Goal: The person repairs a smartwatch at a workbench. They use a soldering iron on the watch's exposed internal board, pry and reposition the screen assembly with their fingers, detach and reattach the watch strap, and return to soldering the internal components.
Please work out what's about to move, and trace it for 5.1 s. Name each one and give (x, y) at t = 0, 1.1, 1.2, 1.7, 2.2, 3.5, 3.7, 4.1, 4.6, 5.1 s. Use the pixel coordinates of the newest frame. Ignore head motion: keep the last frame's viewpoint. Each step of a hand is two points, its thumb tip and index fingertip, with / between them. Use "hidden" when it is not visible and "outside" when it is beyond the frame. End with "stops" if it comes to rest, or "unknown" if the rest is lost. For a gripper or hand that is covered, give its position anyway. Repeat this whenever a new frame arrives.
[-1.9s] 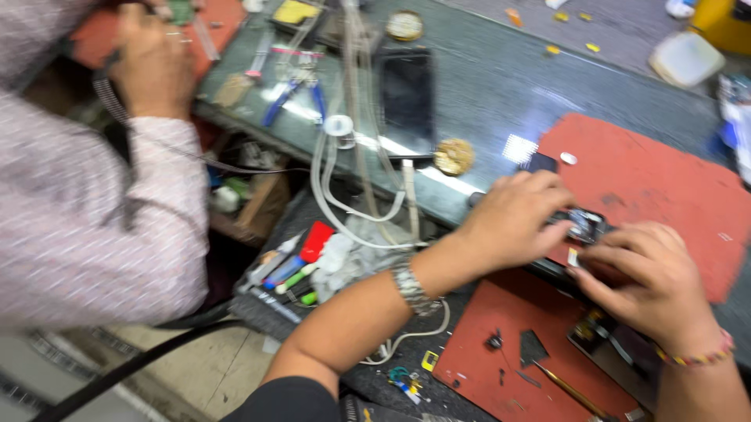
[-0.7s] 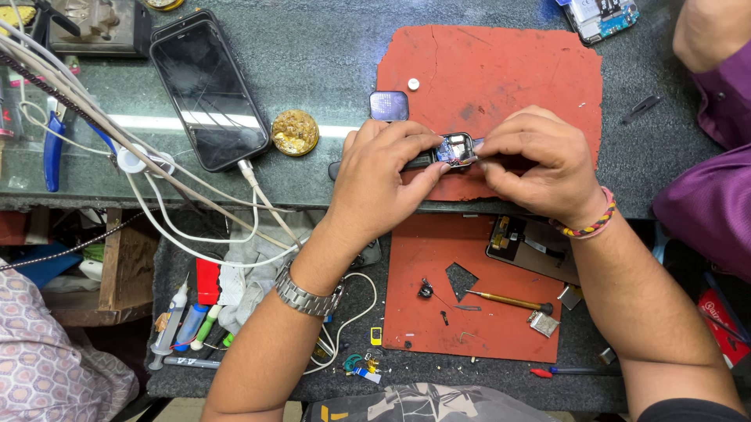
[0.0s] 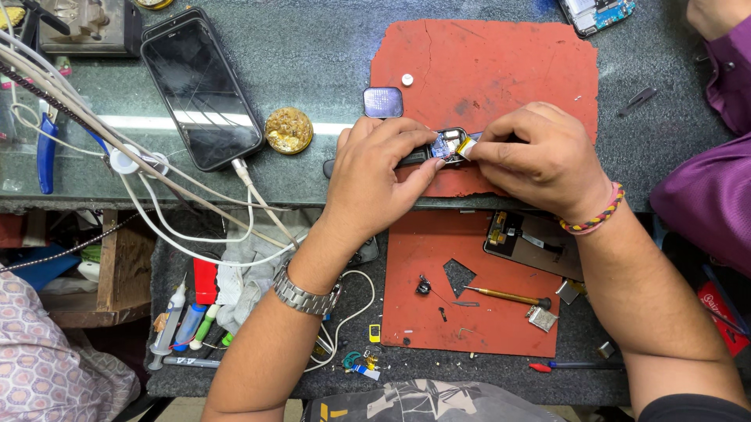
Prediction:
black smartwatch with open case: (449, 145) (447, 145) (446, 145) (447, 143) (447, 142) (444, 141) (443, 142) (440, 144) (431, 143) (432, 142)
left hand: (437, 164)/(432, 139) (435, 163)/(430, 139) (436, 163)/(431, 139) (435, 161)/(429, 139) (435, 159)/(434, 137) (435, 162)/(435, 138) (434, 162)/(432, 135) (436, 162)/(433, 128) (434, 160)/(430, 111) (435, 161)/(428, 114)
right hand: (481, 160)/(474, 151) (466, 142)/(472, 132) (465, 141)/(468, 131) (478, 146)/(472, 132) (488, 153)/(475, 146) (464, 144)/(464, 132) (466, 145)/(464, 129) (451, 144)/(448, 133) (448, 154)/(452, 147) (448, 160)/(462, 150)

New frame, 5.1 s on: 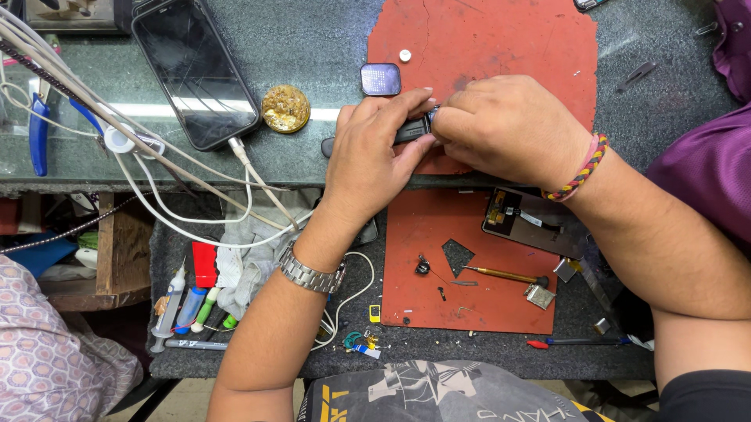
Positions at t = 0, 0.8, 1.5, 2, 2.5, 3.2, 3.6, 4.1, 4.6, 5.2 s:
black smartwatch with open case: (429, 122) (442, 118) (466, 336) (457, 326) (416, 350) (422, 347) (429, 346) (432, 339) stops
left hand: (433, 142)/(426, 93) (437, 145)/(430, 85) (456, 365)/(461, 310) (421, 367)/(400, 339) (408, 372)/(421, 324) (408, 365)/(428, 325) (420, 371)/(430, 325) (417, 364)/(429, 318) (418, 357)/(422, 311) (420, 358)/(428, 311)
right hand: (446, 141)/(461, 130) (493, 124)/(492, 104) (512, 372)/(505, 284) (466, 362)/(471, 307) (429, 398)/(420, 338) (436, 372)/(445, 343) (437, 367)/(444, 342) (441, 360)/(451, 347) (430, 365)/(421, 347) (439, 359)/(437, 344)

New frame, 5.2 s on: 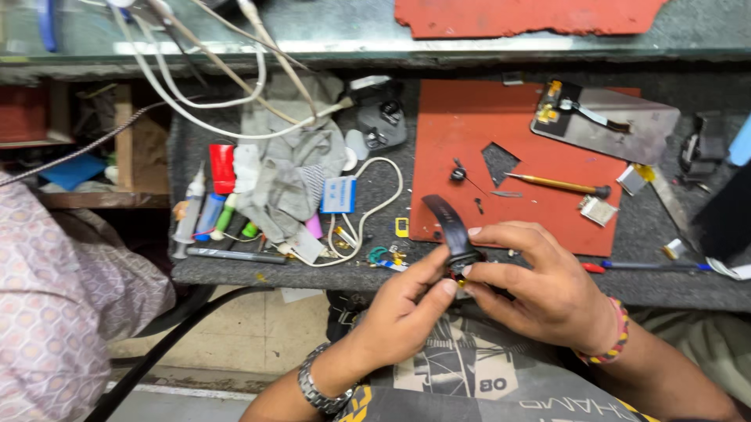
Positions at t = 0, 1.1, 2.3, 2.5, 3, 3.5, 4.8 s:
black smartwatch with open case: (464, 260) (458, 252) (494, 208) (486, 212) (486, 207) (448, 208) (458, 218)
left hand: (452, 287)/(461, 241) (453, 283)/(453, 229) (491, 237)/(499, 197) (485, 241)/(491, 206) (484, 233)/(491, 192) (431, 234)/(430, 191) (446, 251)/(441, 202)
right hand: (473, 288)/(472, 267) (468, 264)/(470, 254) (504, 210)/(499, 202) (499, 218)/(492, 211) (494, 213)/(494, 207) (489, 252)/(497, 238) (484, 247)/(480, 243)

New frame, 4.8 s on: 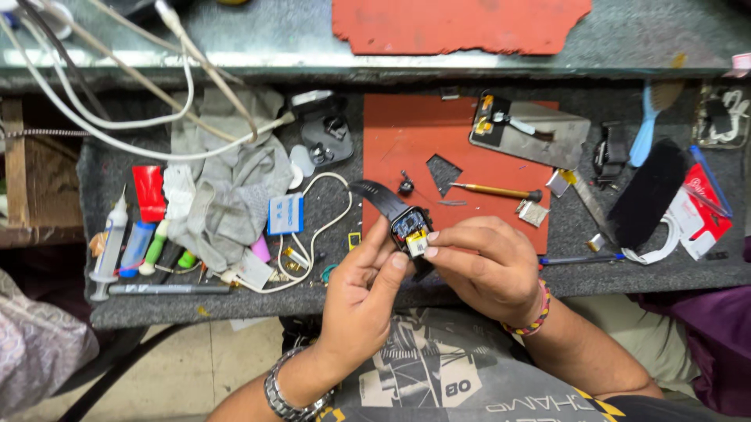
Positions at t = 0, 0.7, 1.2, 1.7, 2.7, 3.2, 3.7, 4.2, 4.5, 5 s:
black smartwatch with open case: (410, 227) (439, 236) (420, 239) (418, 242) (397, 234) (389, 232) (384, 228) (389, 231) (382, 222) (376, 217)
left hand: (400, 261)/(391, 213) (415, 253)/(408, 199) (410, 260)/(409, 211) (417, 270)/(408, 217) (403, 257)/(392, 213) (389, 250)/(381, 212) (380, 248)/(376, 209) (385, 249)/(380, 213) (379, 239)/(372, 205) (377, 227)/(360, 201)
right hand: (436, 254)/(433, 251) (456, 258)/(443, 234) (445, 264)/(442, 228) (436, 253)/(445, 228) (474, 308)/(481, 285) outside (444, 227)/(437, 214) (425, 267)/(419, 232) (416, 264)/(411, 236) (418, 248)/(422, 239)

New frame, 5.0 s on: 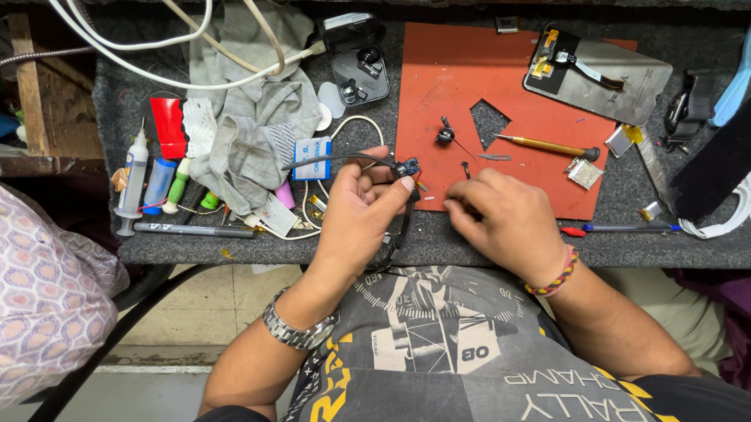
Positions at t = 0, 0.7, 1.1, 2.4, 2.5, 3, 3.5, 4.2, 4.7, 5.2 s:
black smartwatch with open case: (405, 171) (399, 168) (400, 163) (402, 164) (400, 161) (395, 154) stops
left hand: (405, 181)/(388, 152) (398, 177)/(382, 147) (402, 170)/(378, 124) (415, 190)/(381, 104) (408, 187)/(380, 103) (400, 177)/(377, 97) (398, 171)/(383, 114) (386, 178)/(373, 125) (234, 126)/(187, 75) outside
right hand: (448, 207)/(453, 198) (421, 208)/(428, 186) (428, 200)/(434, 195) (434, 199)/(431, 162) (432, 202)/(425, 158) (430, 199)/(422, 154) (427, 200)/(420, 161) (426, 205)/(419, 171) (449, 212)/(446, 196) (446, 228)/(444, 211)

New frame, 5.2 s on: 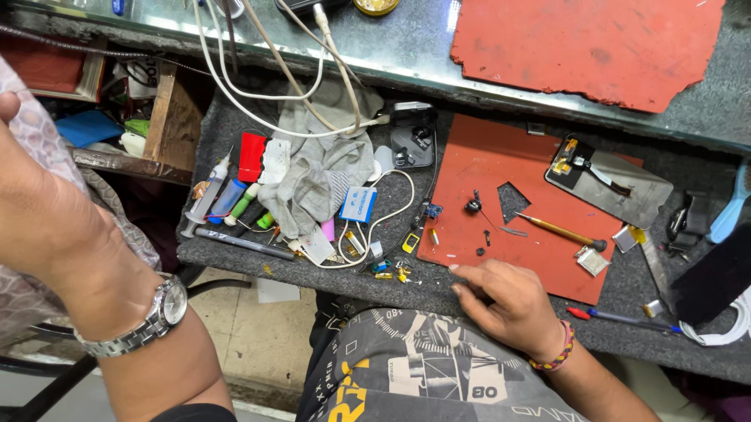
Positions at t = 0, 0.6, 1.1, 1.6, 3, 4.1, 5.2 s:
black smartwatch with open case: (426, 211) (426, 211) (426, 211) (426, 211) (426, 211) (439, 218) (441, 220)
corded soldering iron: hidden hidden (258, 312) (571, 257) (539, 276) (525, 273) (526, 276)
right hand: (458, 289)/(459, 272) (455, 292)/(455, 278) (490, 300)/(511, 289) (541, 270)/(567, 265) (515, 273)/(532, 269) (496, 277)/(500, 267) (497, 278)/(500, 265)

